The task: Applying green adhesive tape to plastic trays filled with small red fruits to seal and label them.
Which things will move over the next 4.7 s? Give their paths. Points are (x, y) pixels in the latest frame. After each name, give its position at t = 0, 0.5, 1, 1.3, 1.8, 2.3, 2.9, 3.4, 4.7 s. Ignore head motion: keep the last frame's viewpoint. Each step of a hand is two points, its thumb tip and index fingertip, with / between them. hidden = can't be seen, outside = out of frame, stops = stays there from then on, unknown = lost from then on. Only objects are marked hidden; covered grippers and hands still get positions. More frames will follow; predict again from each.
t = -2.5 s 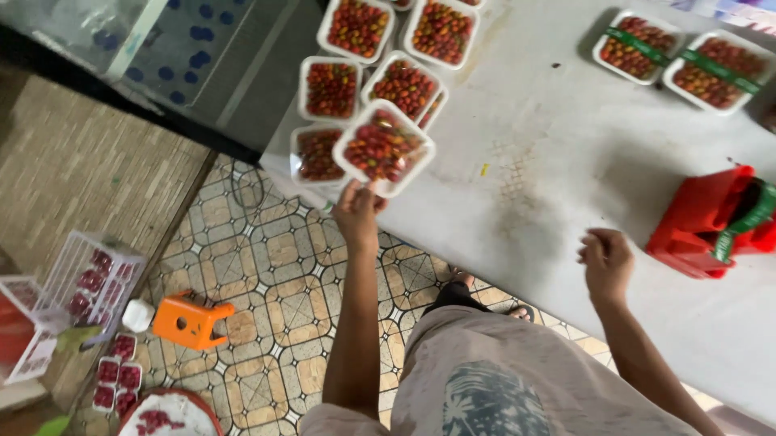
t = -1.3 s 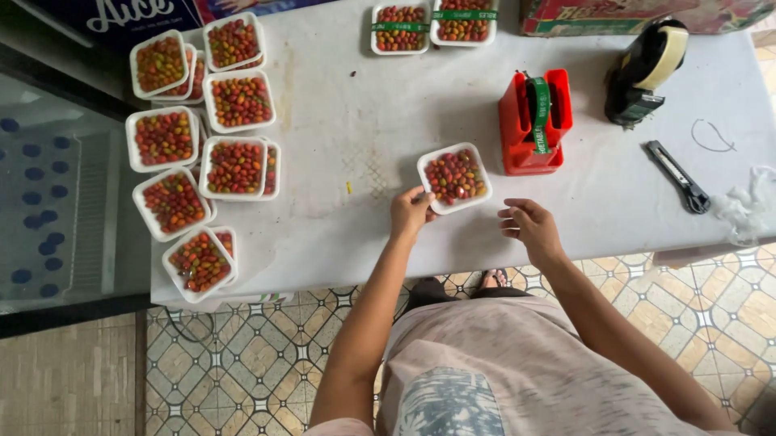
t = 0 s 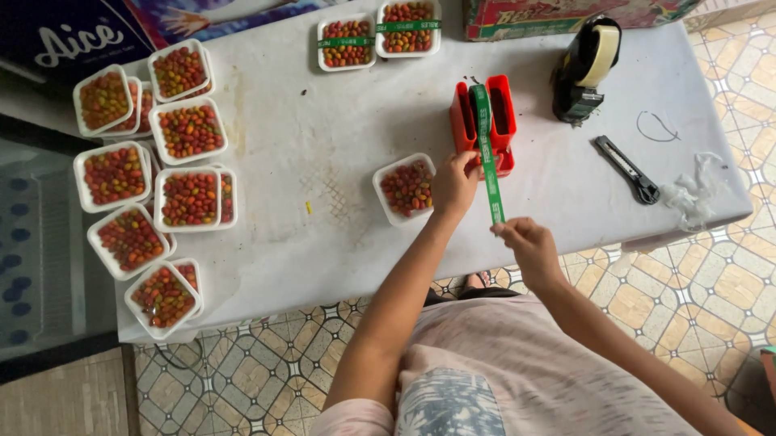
strip of green printed tape: (492, 191) (498, 209) (498, 212) (497, 213) (477, 201) (412, 183) (412, 185) (414, 189) (399, 188)
left hand: (483, 167)/(477, 155) (482, 167)/(480, 180) (498, 165)/(494, 170) (500, 168)/(491, 171) (474, 167)/(469, 171) (400, 150)/(397, 148) (401, 155)/(387, 145) (407, 154)/(399, 160) (390, 131)/(390, 170)
right hand: (494, 222)/(498, 236) (501, 251)/(507, 263) (499, 249)/(504, 258) (496, 246)/(498, 256) (484, 243)/(485, 251) (428, 216)/(430, 224) (426, 219)/(426, 226) (426, 220)/(428, 226) (416, 226)/(425, 222)

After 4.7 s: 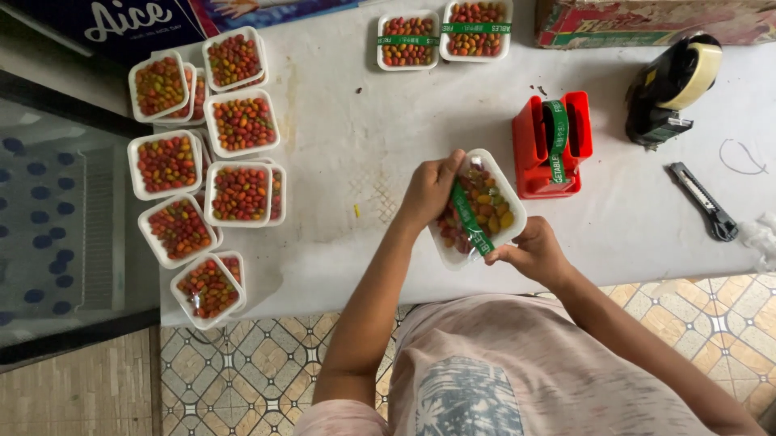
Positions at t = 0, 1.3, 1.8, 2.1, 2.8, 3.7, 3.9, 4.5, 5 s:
white tray of small red fruits: (477, 208) (420, 43) (406, 37) stops
white tray of small red fruits: (207, 289) (207, 289) (207, 289) (207, 289) (213, 284) (440, 219) (460, 207) (460, 198) (460, 198)
strip of green printed tape: (469, 219) (424, 42) (406, 32) stops
left hand: (460, 154)/(452, 191) (383, 19)/(394, 44) (376, 106)/(384, 129) (328, 220)/(337, 234) (202, 314)/(206, 315) (408, 202)/(406, 203) (427, 184)/(424, 186) (546, 186)/(540, 168) (548, 180)/(537, 168)
right hand: (481, 257)/(489, 253) (483, 237)/(485, 251) (487, 232)/(486, 240) (487, 228)/(485, 233) (481, 225)/(475, 224) (497, 223)/(492, 225) (546, 222)/(539, 223) (548, 160)/(548, 165) (552, 186)/(550, 190)

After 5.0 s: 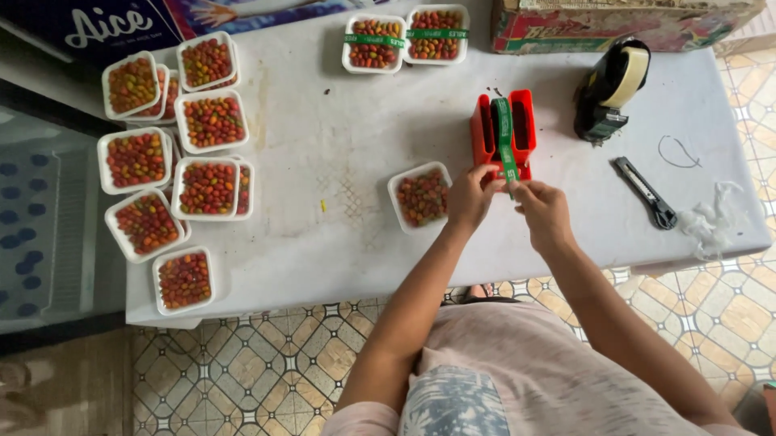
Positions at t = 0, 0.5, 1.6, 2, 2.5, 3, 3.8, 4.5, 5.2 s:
white tray of small red fruits: (422, 196) (422, 196) (422, 196) (422, 196) (422, 196) (422, 196) (422, 196) (428, 193) (415, 173)
strip of green printed tape: (510, 173) (519, 210) (510, 220) (503, 223) (466, 202) (428, 190) (429, 192) (431, 198) (421, 184)
left hand: (508, 177)/(498, 167) (504, 180)/(497, 166) (516, 182)/(508, 186) (515, 179)/(504, 189) (464, 175)/(459, 182) (421, 157)/(421, 154) (422, 161)/(420, 161) (433, 161)/(422, 171) (423, 128)/(426, 155)
right hand: (509, 181)/(508, 186) (523, 250)/(518, 258) (509, 253)/(504, 260) (502, 250)/(499, 257) (478, 245)/(476, 249) (445, 226)/(443, 233) (443, 226)/(441, 233) (442, 227)/(443, 233) (441, 217)/(450, 223)

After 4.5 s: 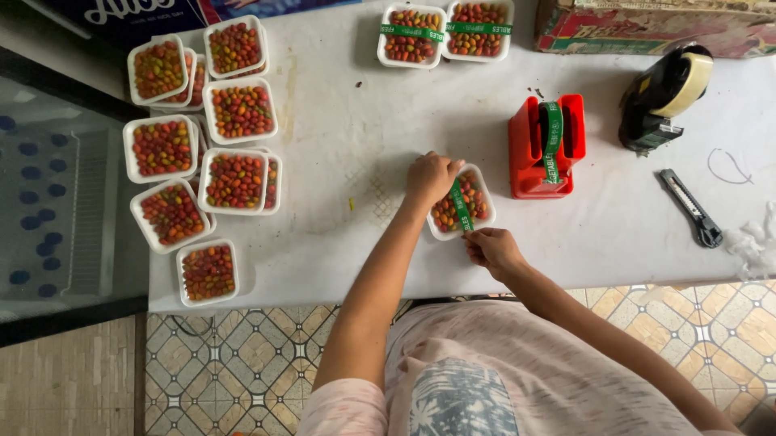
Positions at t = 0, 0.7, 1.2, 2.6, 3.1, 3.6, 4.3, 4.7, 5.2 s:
white tray of small red fruits: (461, 201) (462, 189) (456, 186) (450, 149) (484, 25) (507, 21) (483, 25) stops
white tray of small red fruits: (234, 180) (234, 180) (234, 180) (234, 180) (234, 180) (234, 180) (234, 183) (228, 189) (343, 182)
strip of green printed tape: (461, 205) (462, 197) (456, 194) (455, 152) (483, 24) (509, 20) (485, 19) stops
left hand: (462, 164)/(449, 173) (461, 134)/(460, 161) (455, 132)/(454, 164) (418, 115)/(431, 137) (404, 149)/(416, 157) (384, 195)/(392, 198) (256, 210)/(255, 214) (252, 215)/(247, 213) (342, 214)/(339, 205)
right hand: (466, 231)/(466, 238) (473, 228)/(482, 234) (467, 226)/(479, 233) (464, 174)/(464, 163) (496, 42)/(500, 36) (510, 50)/(535, 47) (320, 177)/(312, 169) (310, 190)/(303, 186) (384, 163)/(379, 168)

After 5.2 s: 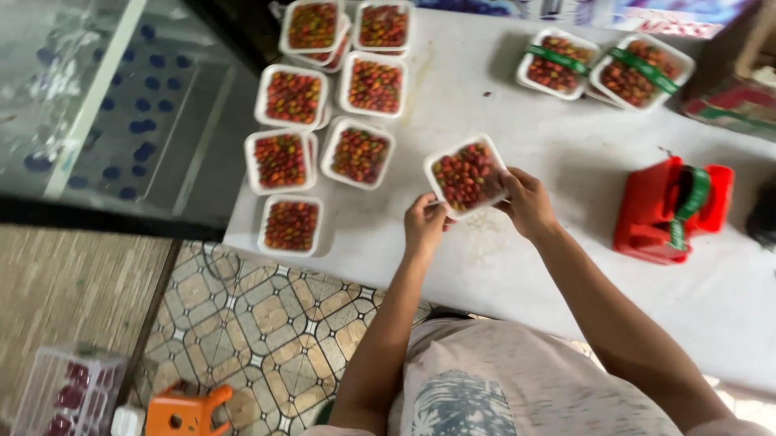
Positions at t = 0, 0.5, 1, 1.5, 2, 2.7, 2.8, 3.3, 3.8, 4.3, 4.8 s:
white tray of small red fruits: (468, 176) (551, 213) (554, 206) (554, 206) (554, 206) (554, 206) (554, 206) (554, 206) (554, 206) (554, 206) (561, 205)
strip of green printed tape: hidden hidden hidden hidden (722, 273) (704, 292) (694, 291) (660, 270) (583, 206) (567, 199) (568, 203)
left hand: (445, 205)/(442, 196) (515, 226)/(514, 218) (577, 228)/(572, 220) (651, 244)/(642, 232) (642, 240)/(638, 226) (673, 238)/(669, 242) (666, 241)/(662, 245) (629, 240)/(627, 232) (559, 170)/(556, 166) (551, 170)/(548, 167) (562, 174)/(546, 178)
right hand: (502, 170)/(493, 173) (576, 228)/(575, 224) (682, 266)/(673, 261) (660, 225)/(657, 227) (657, 300)/(645, 308) (640, 325)/(629, 329) (639, 325)/(629, 328) (611, 317)/(602, 315) (553, 246)/(552, 251) (542, 240)/(538, 245) (544, 240)/(542, 246)

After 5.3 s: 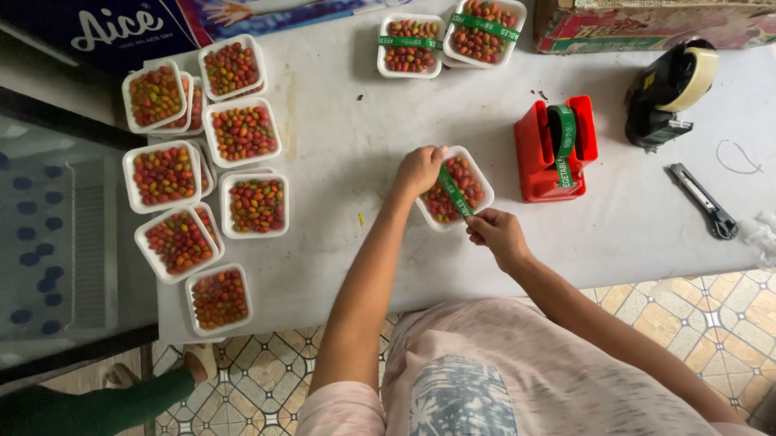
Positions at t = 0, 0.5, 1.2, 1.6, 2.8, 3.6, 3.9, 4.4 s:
white tray of small red fruits: (453, 189) (467, 185) (404, 61) (422, 45) (410, 24) stops
white tray of small red fruits: (219, 299) (219, 299) (219, 299) (219, 299) (217, 290) (384, 231) (443, 187) (434, 179)
strip of green printed tape: (455, 193) (464, 195) (407, 59) (428, 42) (409, 18) stops
left hand: (445, 148)/(440, 163) (454, 134)/(461, 148) (361, 43)/(370, 57) (383, 20)/(391, 38) (205, 318)/(206, 318) (348, 230)/(349, 224) (410, 173)/(410, 169) (485, 164)/(485, 157)
right hand: (467, 219)/(468, 224) (474, 221)/(480, 220) (480, 227)/(478, 222) (487, 235)/(483, 230) (343, 267)/(338, 266) (426, 211)/(420, 216) (485, 198)/(479, 192) (591, 180)/(581, 175)

